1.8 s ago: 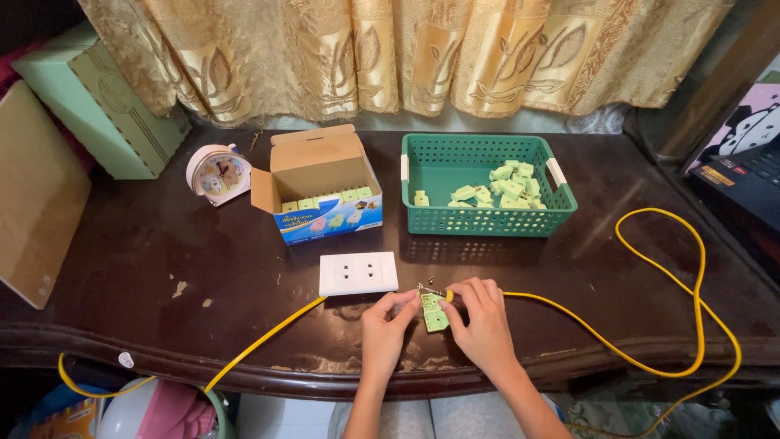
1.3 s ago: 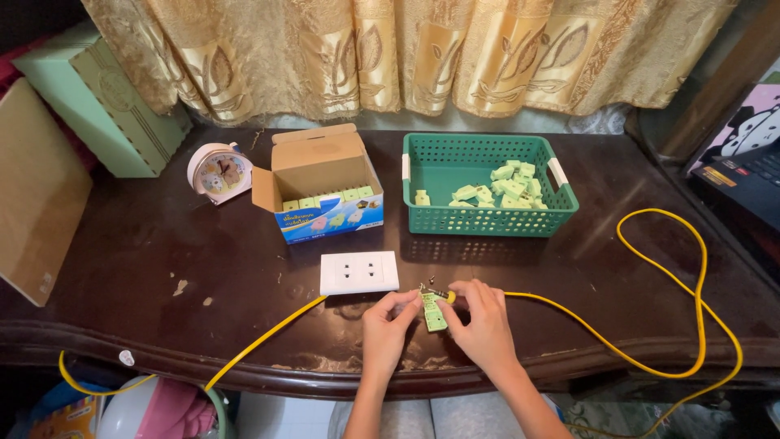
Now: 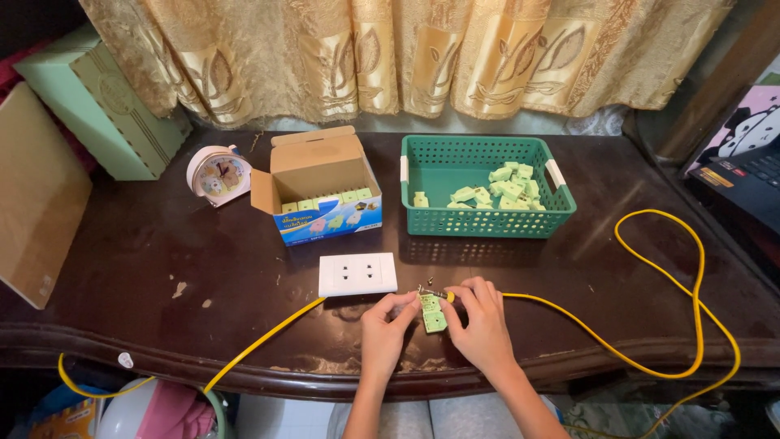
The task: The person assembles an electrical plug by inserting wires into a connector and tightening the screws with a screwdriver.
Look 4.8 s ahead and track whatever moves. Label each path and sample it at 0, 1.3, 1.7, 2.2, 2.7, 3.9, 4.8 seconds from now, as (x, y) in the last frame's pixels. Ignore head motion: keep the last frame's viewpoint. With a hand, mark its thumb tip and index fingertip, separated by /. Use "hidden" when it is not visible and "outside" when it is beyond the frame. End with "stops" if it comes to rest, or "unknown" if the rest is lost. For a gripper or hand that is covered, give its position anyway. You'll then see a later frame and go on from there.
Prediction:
red and yellow screwdriver: (451, 296) (510, 273) (522, 291) stops
yellow electrical cable: (612, 350) (612, 350) (615, 350) (611, 360) (611, 366) (611, 366) (614, 373)
left hand: (417, 301)/(420, 296) (418, 299)/(420, 296) (421, 303)/(422, 290) (415, 303)/(413, 276) (412, 307)/(413, 286) (414, 309)/(414, 301) (412, 308)/(422, 304)
right hand: (442, 304)/(446, 293) (501, 274)/(504, 268) (511, 295)/(512, 293) (479, 301)/(475, 301) (481, 304)/(476, 303) (476, 311)/(471, 311) (476, 306)/(475, 310)

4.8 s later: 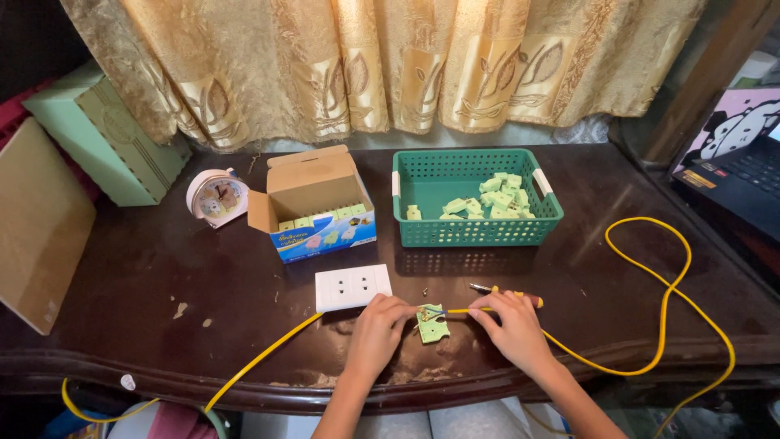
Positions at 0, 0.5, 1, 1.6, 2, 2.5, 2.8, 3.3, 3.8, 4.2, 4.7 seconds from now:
green plug half with prongs: (430, 313) (430, 313) (429, 314) (428, 311) (427, 313) (427, 314) (428, 312) (428, 312) (428, 312) (436, 311) (445, 290)
green plug cover half: (434, 332) (434, 332) (434, 332) (434, 332) (434, 332) (434, 332) (430, 338) (431, 342) (433, 309) (437, 307) (448, 287)
left hand: (409, 316)/(418, 311) (400, 318)/(416, 311) (427, 330)/(411, 323) (393, 319)/(409, 316) (403, 315)/(406, 322) (393, 321)/(411, 317) (432, 355)/(413, 346) (435, 356)/(432, 336) (429, 319)/(430, 307) (424, 316)/(428, 300) (423, 307)/(415, 290)
right hand: (472, 311)/(471, 315) (470, 311)/(470, 314) (467, 313)/(468, 316) (469, 315)/(467, 319) (469, 316)/(468, 319) (469, 316)/(467, 318) (468, 315)/(466, 318) (468, 313)/(466, 316) (467, 314)/(467, 317) (450, 323)/(449, 302) (453, 299)/(454, 293)

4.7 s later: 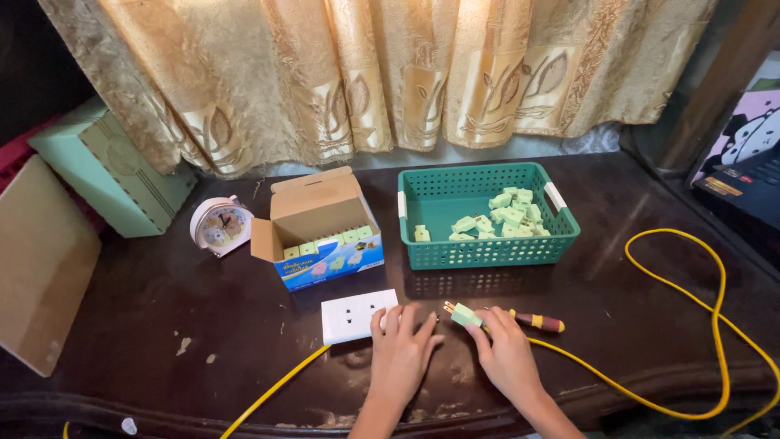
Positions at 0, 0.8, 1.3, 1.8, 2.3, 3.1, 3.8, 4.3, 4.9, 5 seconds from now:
yellow electrical cable: (646, 404) (639, 400) (620, 395) (619, 391) (615, 390) (613, 390) (599, 396) (600, 396) (607, 402) (608, 403)
green plug half with prongs: (462, 317) (452, 320) (437, 321) (435, 321) (436, 313) (435, 311) (419, 301) (422, 304) (429, 309) (432, 308)
green plug cover half: (466, 315) (455, 317) (439, 318) (439, 318) (440, 311) (439, 309) (422, 303) (424, 306) (432, 312) (436, 310)
left hand: (440, 335)/(431, 318) (441, 323)/(441, 329) (438, 321)/(436, 315) (436, 328)/(437, 308) (437, 327)/(431, 309) (453, 344)/(440, 316) (424, 313)/(423, 304) (426, 315)/(425, 307) (428, 318)/(436, 313) (431, 320)/(437, 318)
right hand: (470, 325)/(472, 318) (457, 331)/(456, 324) (447, 329)/(437, 325) (447, 327)/(436, 323) (450, 321)/(440, 319) (449, 321)/(438, 313) (460, 315)/(458, 319) (447, 311)/(452, 320) (435, 310)/(444, 307) (435, 312)/(446, 307)

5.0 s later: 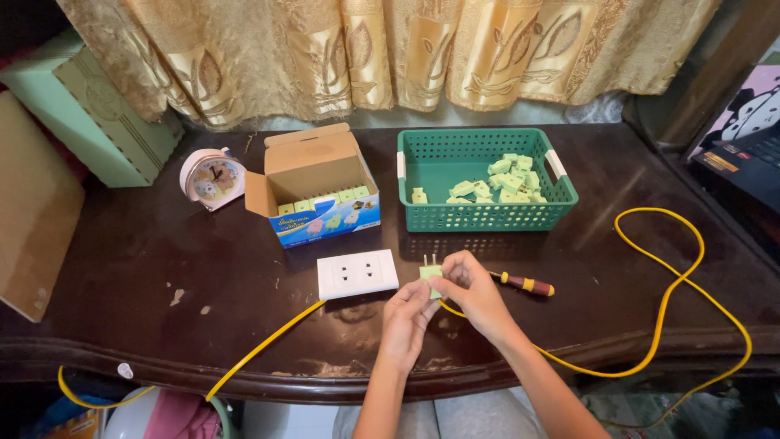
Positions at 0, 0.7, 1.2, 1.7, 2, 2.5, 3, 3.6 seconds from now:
red and yellow screwdriver: (518, 282) (484, 288) (466, 294) (462, 294) (465, 290) stops
yellow electrical cable: (601, 372) (620, 372) (609, 371) (611, 373) (612, 372) (612, 372) (613, 372) (621, 372)
right hand: (432, 279)/(443, 274) (490, 292)/(476, 285) (452, 300)/(461, 296) (456, 281)/(453, 272) (450, 301)/(472, 293) (435, 294)/(462, 291) (459, 271)/(468, 293) (459, 273)/(477, 296)

